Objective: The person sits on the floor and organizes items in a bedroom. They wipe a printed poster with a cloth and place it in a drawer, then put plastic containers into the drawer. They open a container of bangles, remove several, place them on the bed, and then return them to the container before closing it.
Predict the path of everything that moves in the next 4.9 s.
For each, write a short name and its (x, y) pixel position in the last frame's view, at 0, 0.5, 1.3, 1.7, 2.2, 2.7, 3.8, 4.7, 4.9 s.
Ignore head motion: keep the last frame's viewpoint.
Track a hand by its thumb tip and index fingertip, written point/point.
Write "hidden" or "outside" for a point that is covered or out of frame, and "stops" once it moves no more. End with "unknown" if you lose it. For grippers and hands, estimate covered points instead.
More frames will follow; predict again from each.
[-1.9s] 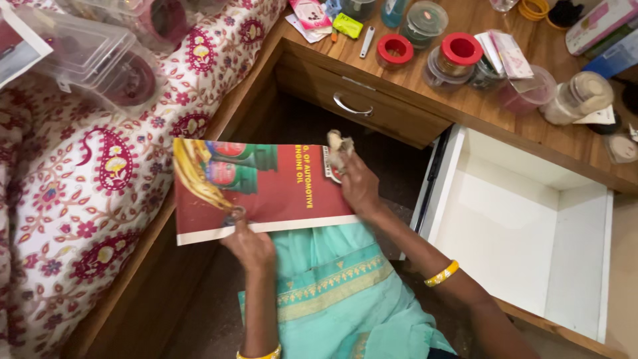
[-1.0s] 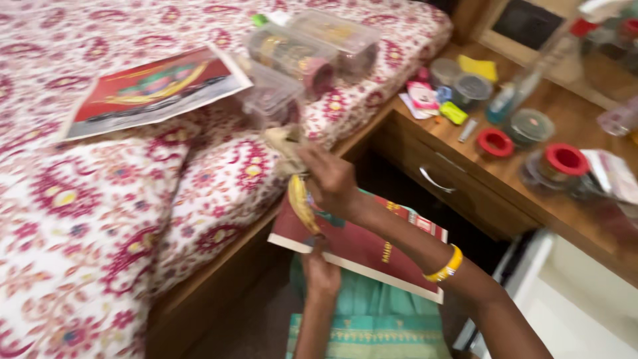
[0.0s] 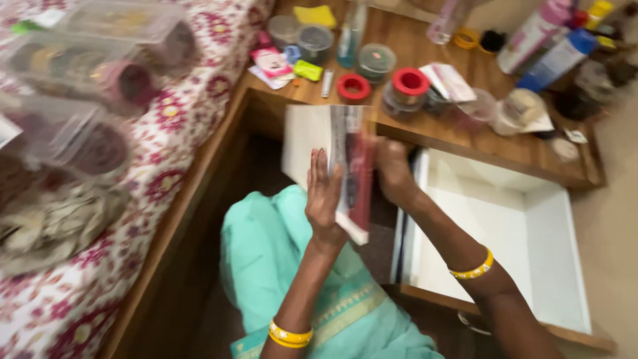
folded red and white poster: (334, 160) (512, 117) (511, 197) (508, 197) (510, 193) (523, 186) (540, 241) stops
large red engine oil poster: (8, 130) hidden hidden hidden hidden hidden hidden outside outside
left hand: (347, 186)/(333, 163) (440, 203)/(425, 157) (469, 211)/(464, 201) (451, 229)/(449, 218) (461, 244)/(458, 222) (459, 247)/(459, 224) (422, 194)/(427, 174) (29, 232)/outside (24, 236)/outside
right hand: (378, 143)/(354, 149) (510, 180)/(509, 163) (506, 269)/(488, 258) (513, 268)/(509, 265) (513, 275)/(510, 269) (495, 245)/(494, 242) (427, 212)/(429, 195) outside outside

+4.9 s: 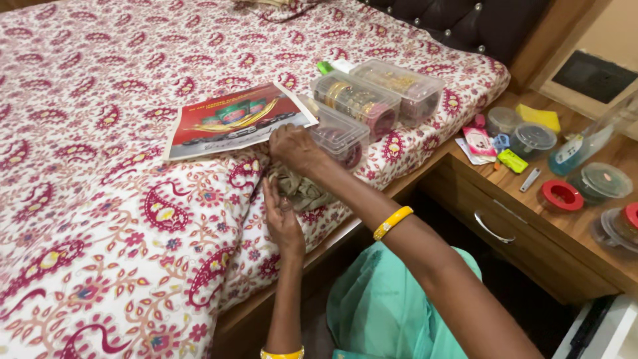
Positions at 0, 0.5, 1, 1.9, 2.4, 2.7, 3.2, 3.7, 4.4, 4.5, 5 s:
large red engine oil poster: (239, 120) (242, 115) (277, 134) (345, 154) (463, 202) (466, 218) (582, 250) (495, 182) (457, 243) (466, 262) (451, 289)
left hand: (286, 196)/(264, 179) (277, 192)/(264, 175) (261, 192)/(269, 174) (275, 138)/(276, 127) (438, 281)/(462, 272) (454, 291)/(473, 284) outside/(544, 261) (438, 255)/(448, 222) (387, 256)/(389, 237) (389, 259)/(394, 244) (387, 270)/(393, 249)
right hand: (283, 143)/(283, 137) (279, 128)/(280, 123) (388, 141)/(377, 129) (434, 201)/(429, 189) (511, 164)/(580, 132) (529, 177)/(540, 167) outside (553, 182)/(603, 159) (592, 292)/(589, 291) (598, 319)/(596, 320) (520, 288)/(527, 284)

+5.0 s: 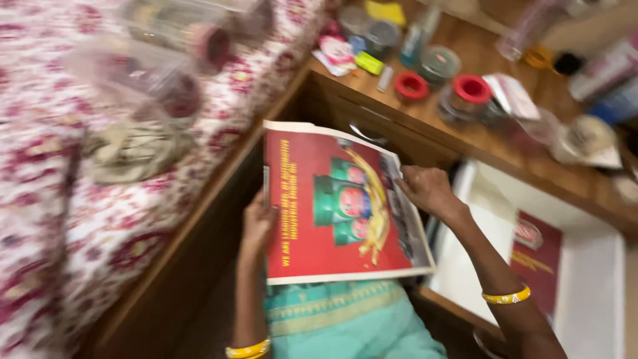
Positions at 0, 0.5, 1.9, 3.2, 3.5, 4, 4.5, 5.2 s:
large red engine oil poster: (341, 204) (326, 189) (328, 190) (333, 205) (321, 203) (318, 202) (311, 182) (329, 164)
beige wiping cloth: (138, 151) (134, 144) (289, 254) (274, 145) (287, 204) (314, 168) (339, 185) (321, 214)
left hand: (279, 207)/(281, 185) (271, 203)/(267, 181) (265, 209)/(262, 186) (268, 214)/(262, 189) (241, 221)/(234, 192) (233, 218)/(229, 189) (230, 195)/(228, 164) (208, 204)/(228, 181)
right hand: (396, 183)/(402, 178) (101, 174)/(88, 132) (297, 273)/(284, 263) (278, 161)/(273, 149) (284, 222)/(283, 204) (311, 187)/(311, 175) (340, 204)/(345, 188) (323, 233)/(319, 220)

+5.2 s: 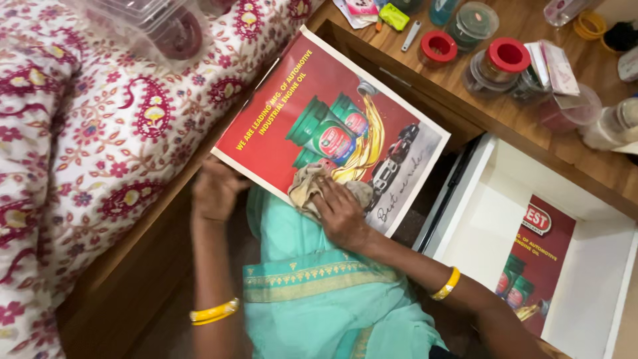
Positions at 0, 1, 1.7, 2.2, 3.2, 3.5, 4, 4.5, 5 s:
large red engine oil poster: (334, 135) (256, 99) (264, 118) (263, 131) (270, 147) (282, 148) (290, 161) (285, 159) (288, 164)
beige wiping cloth: (321, 187) (268, 175) (276, 198) (287, 174) (330, 154) (327, 188) (345, 200) (341, 188) (324, 119)
left hand: (204, 163)/(228, 142) (226, 161)/(227, 152) (220, 160)/(221, 150) (244, 187)/(241, 179) (223, 184)/(226, 172) (232, 180)/(236, 169) (340, 187)/(310, 152) (319, 190)/(315, 160) (330, 186)/(322, 158)
right hand: (321, 207)/(317, 193) (271, 199)/(265, 184) (292, 212)/(292, 203) (292, 193)/(290, 178) (338, 181)/(335, 160) (328, 210)/(332, 198) (339, 217)/(337, 199) (348, 213)/(345, 193) (334, 142)/(331, 119)

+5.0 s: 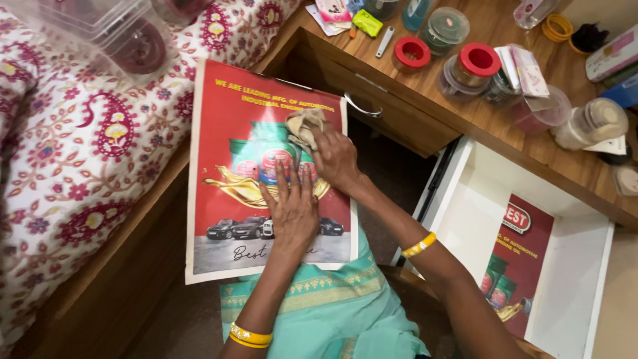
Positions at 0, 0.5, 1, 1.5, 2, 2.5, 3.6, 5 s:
large red engine oil poster: (271, 175) (287, 189) (274, 179) (275, 178) (294, 177) (289, 189) (299, 182) (305, 156)
beige wiping cloth: (307, 128) (320, 230) (333, 153) (326, 127) (337, 207) (268, 125) (156, 151) (85, 116)
left hand: (314, 196)/(306, 167) (301, 183)/(297, 152) (312, 191)/(304, 156) (313, 189)/(306, 154) (318, 187)/(316, 154) (324, 194)/(312, 161) (325, 194)/(322, 164) (323, 168)/(314, 131)
right hand: (318, 150)/(314, 128) (329, 250)/(328, 232) (335, 173)/(337, 149) (327, 146)/(329, 123) (335, 222)/(333, 207) (275, 138)/(276, 123) (194, 158)/(166, 140) (382, 99)/(381, 101)

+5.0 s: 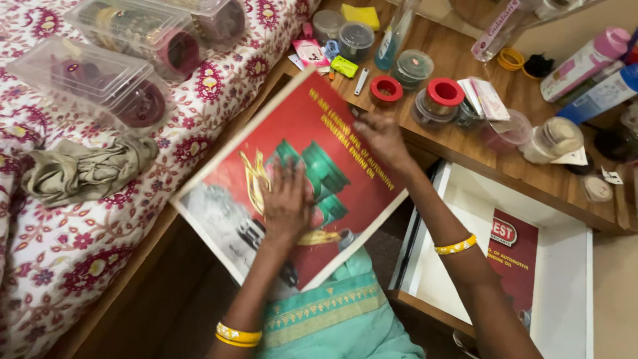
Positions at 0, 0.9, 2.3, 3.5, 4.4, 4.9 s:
large red engine oil poster: (294, 184) (460, 133) (521, 243) (499, 248) (484, 237) (489, 244)
left hand: (312, 193)/(299, 161) (392, 109)/(370, 36) (459, 190)/(454, 181) (478, 269)/(443, 237) (443, 238)/(438, 222) (441, 237)/(429, 222)
right hand: (357, 126)/(357, 128) (609, 107)/(615, 110) (601, 314)/(591, 312) (557, 307)/(562, 299) (505, 291)/(520, 305) (541, 293)/(560, 315)

